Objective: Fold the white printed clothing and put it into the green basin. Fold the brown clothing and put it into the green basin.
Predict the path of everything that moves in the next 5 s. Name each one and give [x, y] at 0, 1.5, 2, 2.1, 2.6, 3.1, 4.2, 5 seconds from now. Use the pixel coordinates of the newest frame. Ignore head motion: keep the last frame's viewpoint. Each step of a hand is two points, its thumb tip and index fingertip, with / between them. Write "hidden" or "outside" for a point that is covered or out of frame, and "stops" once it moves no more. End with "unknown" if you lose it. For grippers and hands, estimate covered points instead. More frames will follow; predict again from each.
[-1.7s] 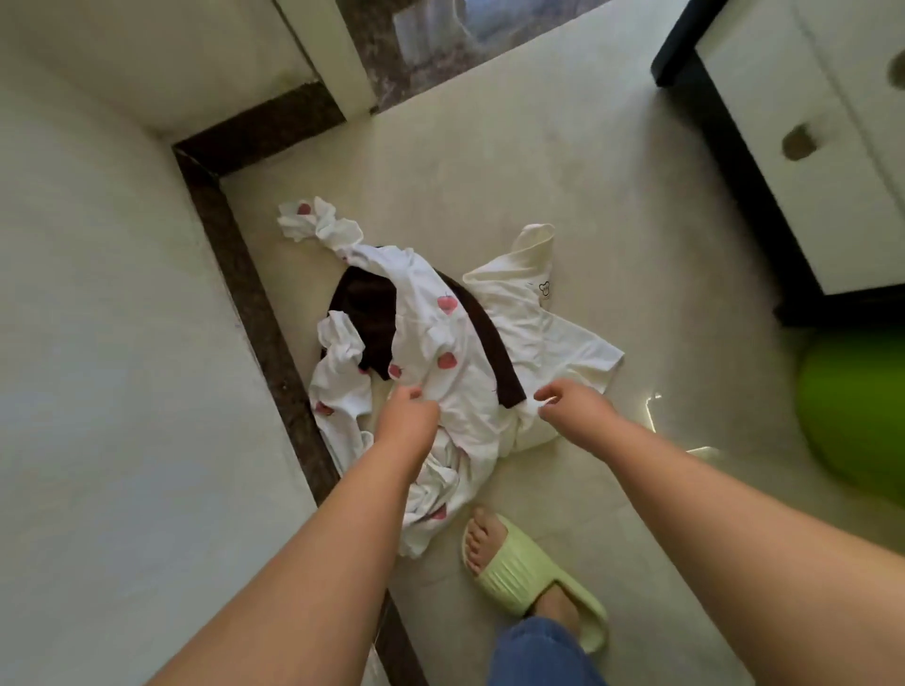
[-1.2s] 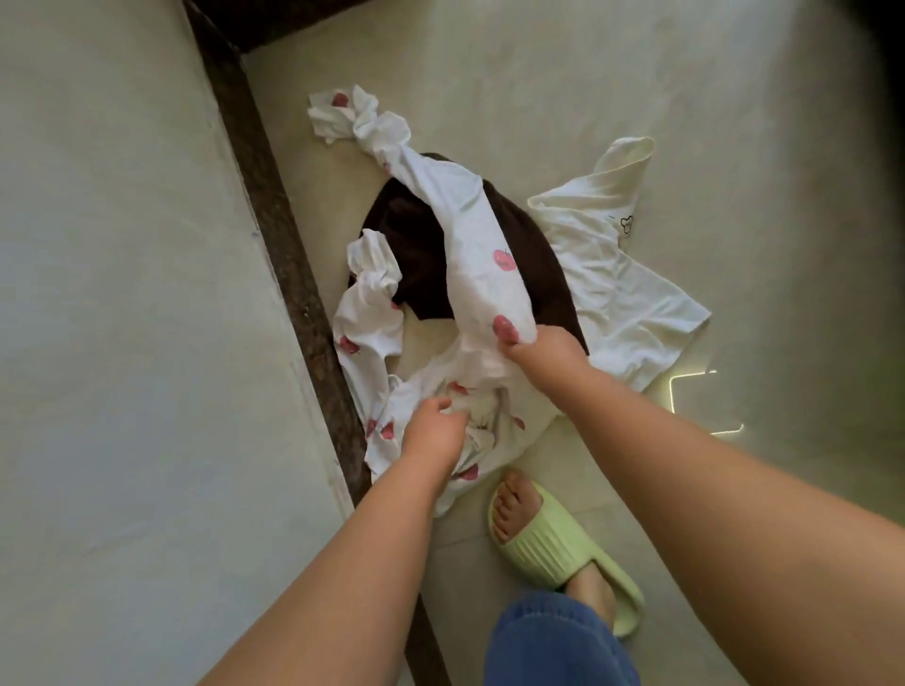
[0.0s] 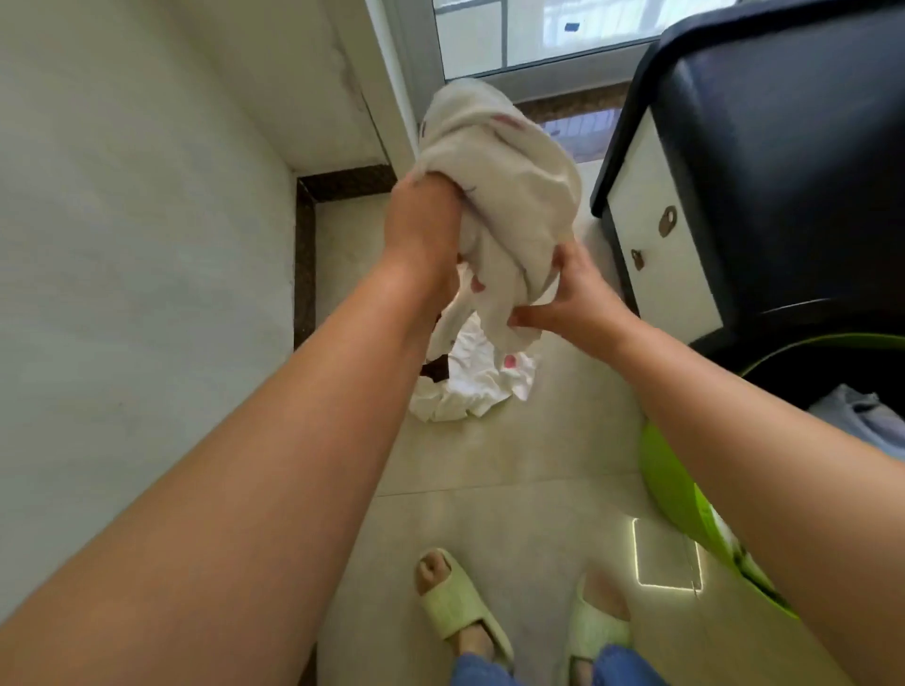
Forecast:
white clothing with pink prints: [502, 198] hidden [852, 425] stops
brown clothing: [436, 368] [436, 368] [436, 368] [436, 368] [436, 368] [436, 368] [380, 279] [414, 270]

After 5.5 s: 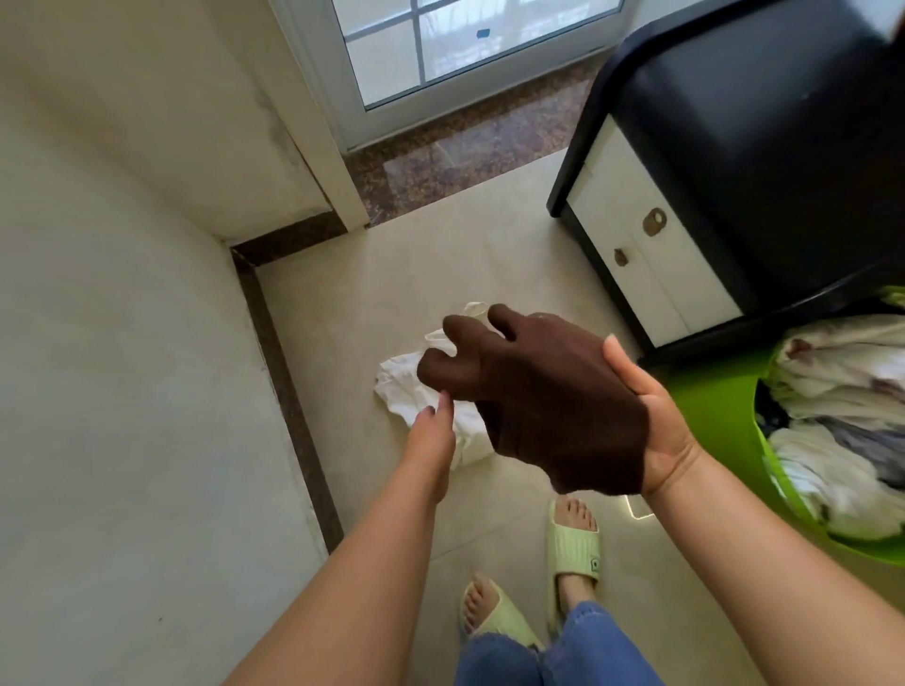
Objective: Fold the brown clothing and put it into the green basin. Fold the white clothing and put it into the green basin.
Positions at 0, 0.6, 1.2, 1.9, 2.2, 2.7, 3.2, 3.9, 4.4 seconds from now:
brown clothing: [552, 400] [696, 456] outside outside outside stops
white T-shirt with small logo: [413, 389] [413, 389] [413, 389] [413, 389] [413, 389] [413, 389] [413, 389] [442, 395] [443, 364]
left hand: [443, 381]/[440, 398] [621, 410]/[616, 416] outside/[903, 378] outside [899, 469]/[868, 417] [637, 435]/[617, 399] [423, 423]/[418, 411] [427, 409]/[423, 406] [445, 343]/[453, 344]
right hand: [582, 344]/[524, 369] [819, 404]/[779, 420] outside outside outside [709, 414]/[677, 408] [511, 422]/[499, 420] [455, 369]/[465, 346] [468, 359]/[460, 370]

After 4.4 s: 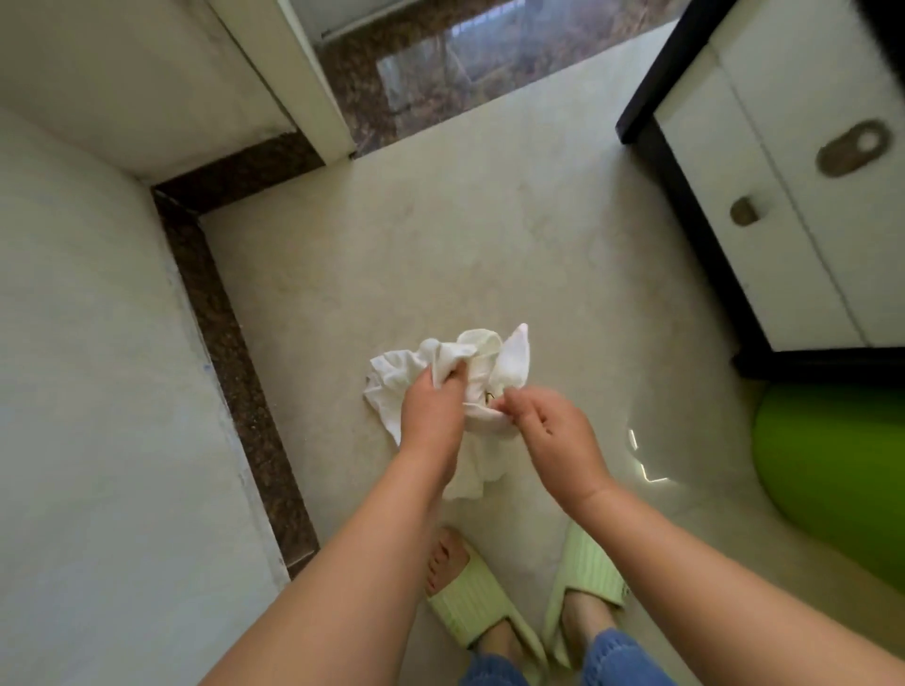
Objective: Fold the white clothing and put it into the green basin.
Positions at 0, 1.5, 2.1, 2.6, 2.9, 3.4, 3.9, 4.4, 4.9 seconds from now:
white T-shirt with small logo: [460, 389] hidden hidden hidden hidden hidden hidden outside outside

